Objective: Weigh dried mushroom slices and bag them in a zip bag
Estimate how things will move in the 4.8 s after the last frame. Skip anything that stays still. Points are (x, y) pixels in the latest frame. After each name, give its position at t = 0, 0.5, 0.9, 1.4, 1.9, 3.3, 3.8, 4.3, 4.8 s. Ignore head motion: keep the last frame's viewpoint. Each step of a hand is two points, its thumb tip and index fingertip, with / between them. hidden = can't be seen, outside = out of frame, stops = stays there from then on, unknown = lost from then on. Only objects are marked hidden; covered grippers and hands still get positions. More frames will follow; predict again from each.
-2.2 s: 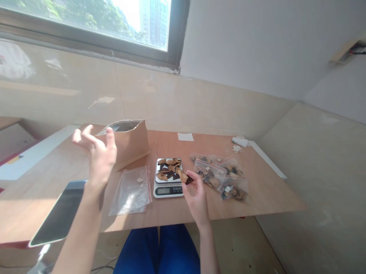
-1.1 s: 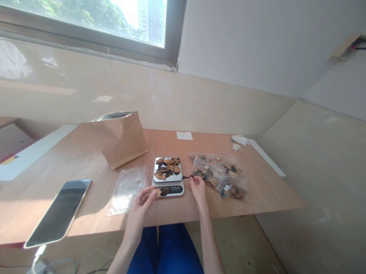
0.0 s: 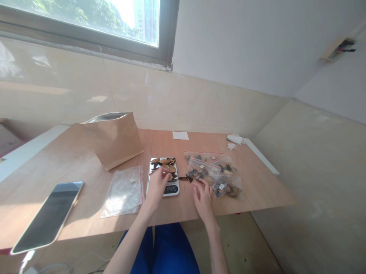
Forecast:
clear zip bag with red seal: (123, 192) (123, 192) (123, 192) (123, 187) (121, 184) (134, 172) (136, 172) (138, 166) (126, 175)
pile of dried mushroom slices: (163, 166) (163, 166) (163, 166) (163, 166) (163, 166) (161, 169) (162, 167) (154, 166) (132, 176)
left hand: (169, 173)/(169, 173) (141, 181)/(139, 181) (143, 189)/(138, 194) (142, 187)/(140, 192) (138, 185)/(139, 188) (132, 172)/(134, 178) (135, 172)/(137, 177) (143, 173)/(144, 176) (123, 175)/(122, 181)
right hand: (197, 188)/(192, 184) (195, 200)/(188, 196) (146, 220)/(134, 219) (152, 213)/(140, 213) (152, 211)/(143, 211) (164, 171)/(165, 159) (169, 166)/(167, 163) (149, 167)/(150, 167) (150, 161)/(149, 154)

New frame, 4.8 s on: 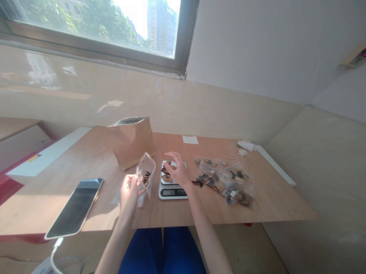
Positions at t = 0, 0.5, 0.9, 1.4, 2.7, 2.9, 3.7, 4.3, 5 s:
clear zip bag with red seal: (144, 175) (148, 175) (154, 176) (154, 177) (173, 200) (175, 201) (175, 203) (178, 207) (176, 207)
pile of dried mushroom slices: (147, 177) (148, 179) (155, 177) (155, 175) (173, 204) (175, 205) (175, 207) (178, 213) (176, 211)
left hand: (140, 175)/(138, 181) (144, 174)/(142, 181) (153, 176)/(152, 181) (151, 175)/(150, 180) (149, 183)/(151, 188) (151, 185)/(153, 187) (149, 188)/(150, 192) (154, 193)/(156, 196) (151, 194)/(152, 197)
right hand: (163, 164)/(162, 157) (168, 168)/(168, 168) (160, 159)/(162, 164) (155, 161)/(156, 155) (198, 184)/(191, 187) (202, 187)/(193, 186) (209, 192)/(198, 194) (209, 194)/(199, 195) (201, 195)/(198, 197)

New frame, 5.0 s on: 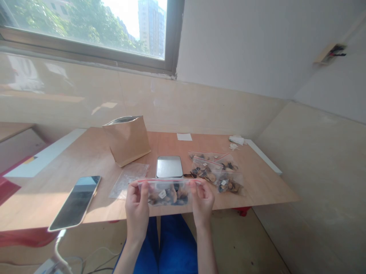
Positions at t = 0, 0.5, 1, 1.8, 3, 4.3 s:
clear zip bag with red seal: (169, 192) (168, 193) (168, 194) (167, 198) (168, 200) (224, 176)
pile of dried mushroom slices: (169, 196) (168, 196) (169, 197) (168, 200) (168, 202) (226, 182)
dark dried mushroom slice: (190, 175) (190, 175) (190, 175) (190, 175) (190, 175) (194, 168)
left hand: (146, 182)/(147, 186) (153, 186)/(153, 185) (154, 187)/(153, 183) (159, 191)/(159, 191) (165, 192)/(165, 193) (184, 170)/(190, 168)
right hand: (191, 181)/(188, 184) (188, 181)/(186, 183) (183, 184)/(180, 185) (177, 188)/(175, 190) (170, 189)/(168, 193) (207, 175)/(205, 169)

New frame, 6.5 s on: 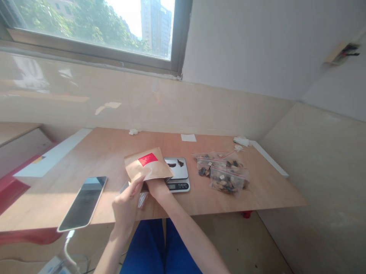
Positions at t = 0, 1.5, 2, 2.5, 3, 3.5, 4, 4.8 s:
brown paper pouch: (148, 166) (145, 162) (148, 168) (146, 164) (146, 161) (153, 164) (150, 161) (148, 153)
left hand: (141, 183)/(143, 178) (135, 176)/(136, 171) (141, 192)/(143, 181) (139, 183)/(140, 176) (143, 173)/(142, 168) (147, 178)/(147, 173) (143, 173)/(143, 168) (133, 158)/(134, 153)
right hand: (141, 174)/(140, 166) (158, 188)/(147, 181) unknown

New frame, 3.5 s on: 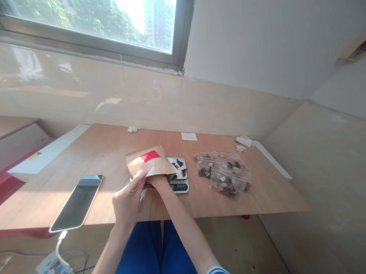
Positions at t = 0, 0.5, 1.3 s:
brown paper pouch: (150, 164) (148, 160) (146, 151)
left hand: (143, 179)/(144, 173) (139, 173)/(139, 168) (130, 156)/(131, 152)
right hand: (139, 168)/(140, 166) (144, 174)/(136, 172) (170, 156)/(169, 156)

